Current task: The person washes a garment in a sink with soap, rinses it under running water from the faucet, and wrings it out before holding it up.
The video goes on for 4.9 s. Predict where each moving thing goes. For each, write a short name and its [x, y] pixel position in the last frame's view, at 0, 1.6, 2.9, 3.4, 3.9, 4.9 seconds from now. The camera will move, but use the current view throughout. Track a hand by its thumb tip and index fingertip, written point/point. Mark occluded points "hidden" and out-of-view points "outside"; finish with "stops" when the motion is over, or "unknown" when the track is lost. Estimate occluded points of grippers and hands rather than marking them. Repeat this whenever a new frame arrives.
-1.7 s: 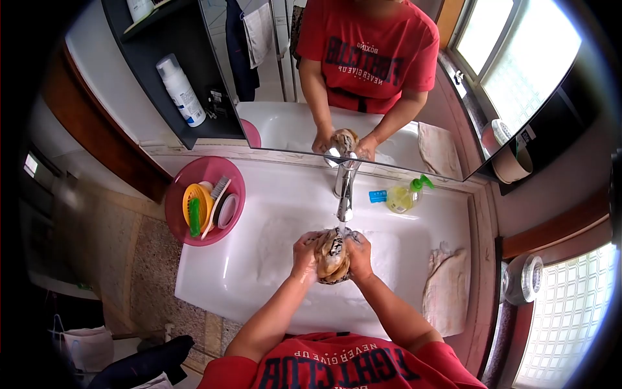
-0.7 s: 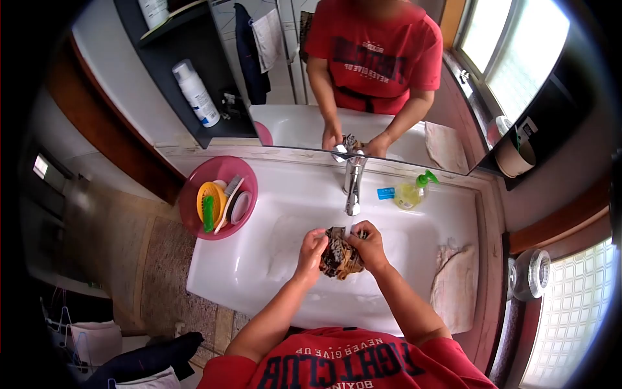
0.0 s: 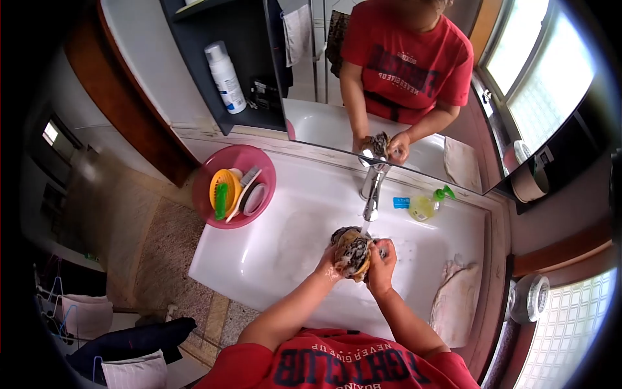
left hand: [346, 237]/[358, 235] [352, 239]/[367, 238] [344, 227]/[366, 231] [336, 230]/[345, 226] [338, 223]/[343, 220] [352, 235]/[355, 226]
right hand: [370, 246]/[374, 249] [347, 275]/[354, 265] [347, 277]/[351, 263] [367, 241]/[362, 236] [362, 252]/[365, 241] [363, 225]/[352, 224]

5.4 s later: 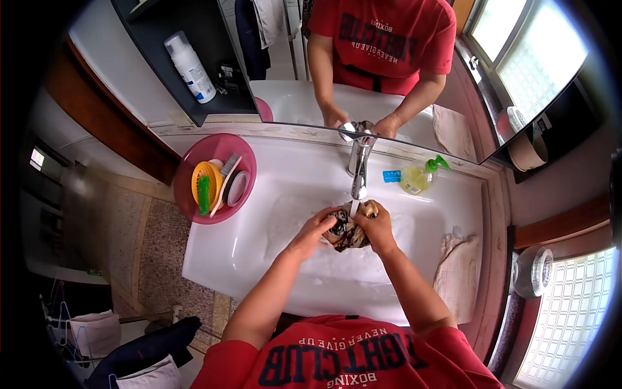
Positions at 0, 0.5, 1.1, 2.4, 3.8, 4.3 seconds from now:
tan and black patterned garment: [348, 227] [360, 229] [338, 219] [307, 245] [285, 255] [283, 256]
left hand: [333, 216]/[339, 208] [351, 209]/[367, 218] [325, 203]/[336, 201] [295, 233]/[312, 224] [265, 245]/[282, 236] [263, 247]/[280, 238]
right hand: [352, 217]/[355, 211] [341, 248]/[344, 235] [338, 205]/[345, 201] [362, 182]/[352, 186] [347, 233]/[344, 228] [346, 238]/[341, 231]

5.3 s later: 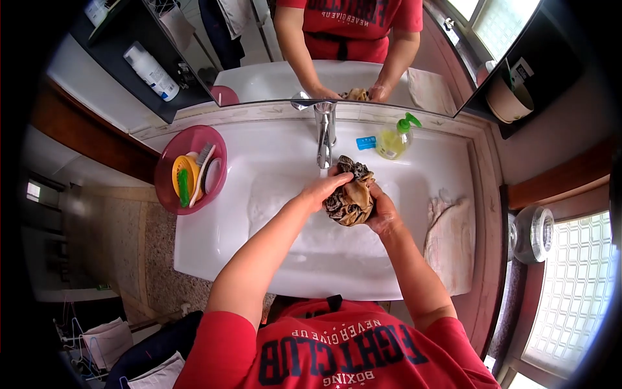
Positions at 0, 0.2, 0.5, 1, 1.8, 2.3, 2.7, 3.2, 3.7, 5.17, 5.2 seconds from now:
tan and black patterned garment: [350, 194] [335, 197] [307, 190] [300, 196] [220, 213] [239, 214] [249, 213] [259, 215] [259, 224] [231, 236] [231, 237]
left hand: [350, 176]/[351, 172] [338, 193]/[331, 175] [315, 207]/[304, 178] [295, 198]/[295, 185] [210, 227]/[203, 199] [229, 225]/[221, 198] [240, 224]/[235, 196] [250, 224]/[247, 200] [252, 232]/[252, 213] [224, 249]/[219, 227] [223, 250]/[218, 227]
right hand: [369, 179]/[356, 178] [347, 179]/[335, 178] [318, 172]/[314, 170] [338, 172]/[332, 173] [284, 202]/[282, 208] [282, 246]/[280, 250] [308, 186]/[303, 191] [346, 276]/[347, 270] [316, 172]/[312, 181] [388, 218]/[393, 210] [386, 221]/[392, 211]

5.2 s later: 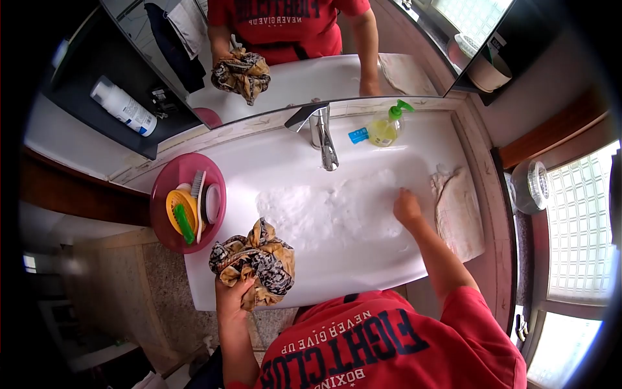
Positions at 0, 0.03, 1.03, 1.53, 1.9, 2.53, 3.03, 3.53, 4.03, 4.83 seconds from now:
left hand: [252, 278]/[239, 256] [251, 279]/[237, 257] [244, 292]/[224, 268] [248, 278]/[232, 258] [254, 274]/[239, 253] [254, 281]/[239, 258] [252, 283]/[237, 256] [251, 286]/[235, 263] stops
right hand: [393, 203]/[396, 194] [391, 206]/[394, 196] [285, 244]/[274, 237] [342, 211]/[342, 207] [327, 213]/[323, 208] [305, 154]/[294, 132] [326, 169]/[321, 173] [283, 168]/[277, 173] [299, 180]/[295, 187] [300, 177]/[294, 183]

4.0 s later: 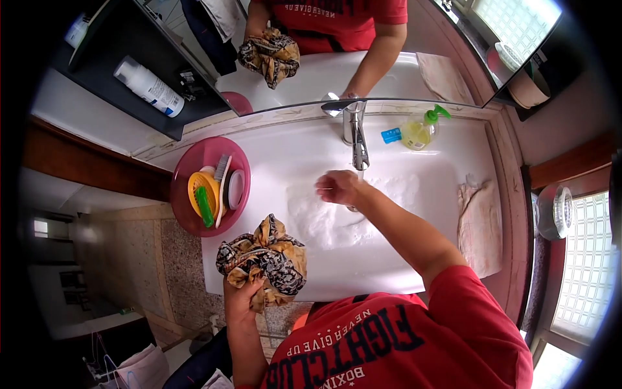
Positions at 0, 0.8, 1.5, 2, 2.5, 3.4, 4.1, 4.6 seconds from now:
tan and black patterned garment: [263, 261] [265, 259] [267, 254] [268, 253] [270, 252] [279, 248] [286, 246] [285, 247]
left hand: [261, 278]/[247, 255] [260, 276]/[245, 253] [261, 274]/[245, 247] [262, 273]/[246, 244] [263, 273]/[248, 244] [270, 268]/[255, 238] [277, 264]/[264, 232] [276, 266]/[263, 235]
right hand: [325, 174]/[321, 181] [327, 172]/[320, 177] [325, 217]/[321, 225] [341, 170]/[332, 173] [341, 171]/[331, 174] [355, 185]/[351, 191] [428, 169]/[424, 166] [369, 179]/[361, 181]

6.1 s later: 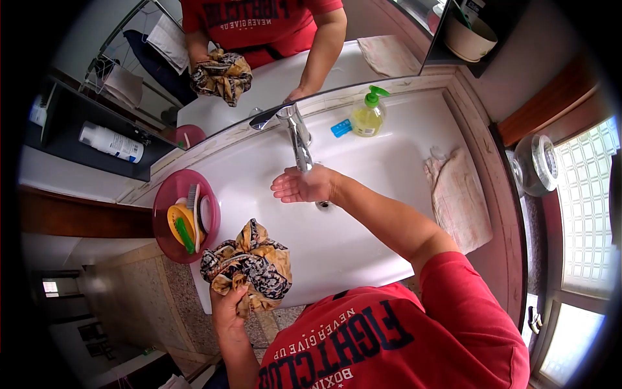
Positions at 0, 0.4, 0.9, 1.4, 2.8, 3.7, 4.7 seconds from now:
tan and black patterned garment: [248, 265] [247, 266] [249, 263] [246, 271] [253, 280] [243, 294] [246, 280]
left hand: [244, 287]/[226, 260] [242, 286]/[225, 260] [244, 283]/[228, 256] [241, 290]/[224, 267] [248, 300]/[232, 275] [243, 315]/[219, 298] [246, 297]/[223, 277]
right hand: [285, 171]/[280, 183] [359, 227]/[358, 237] [337, 174]/[336, 187] [325, 257]/[327, 262] [365, 240]/[363, 224] [290, 174]/[287, 180] [293, 186]/[285, 191]

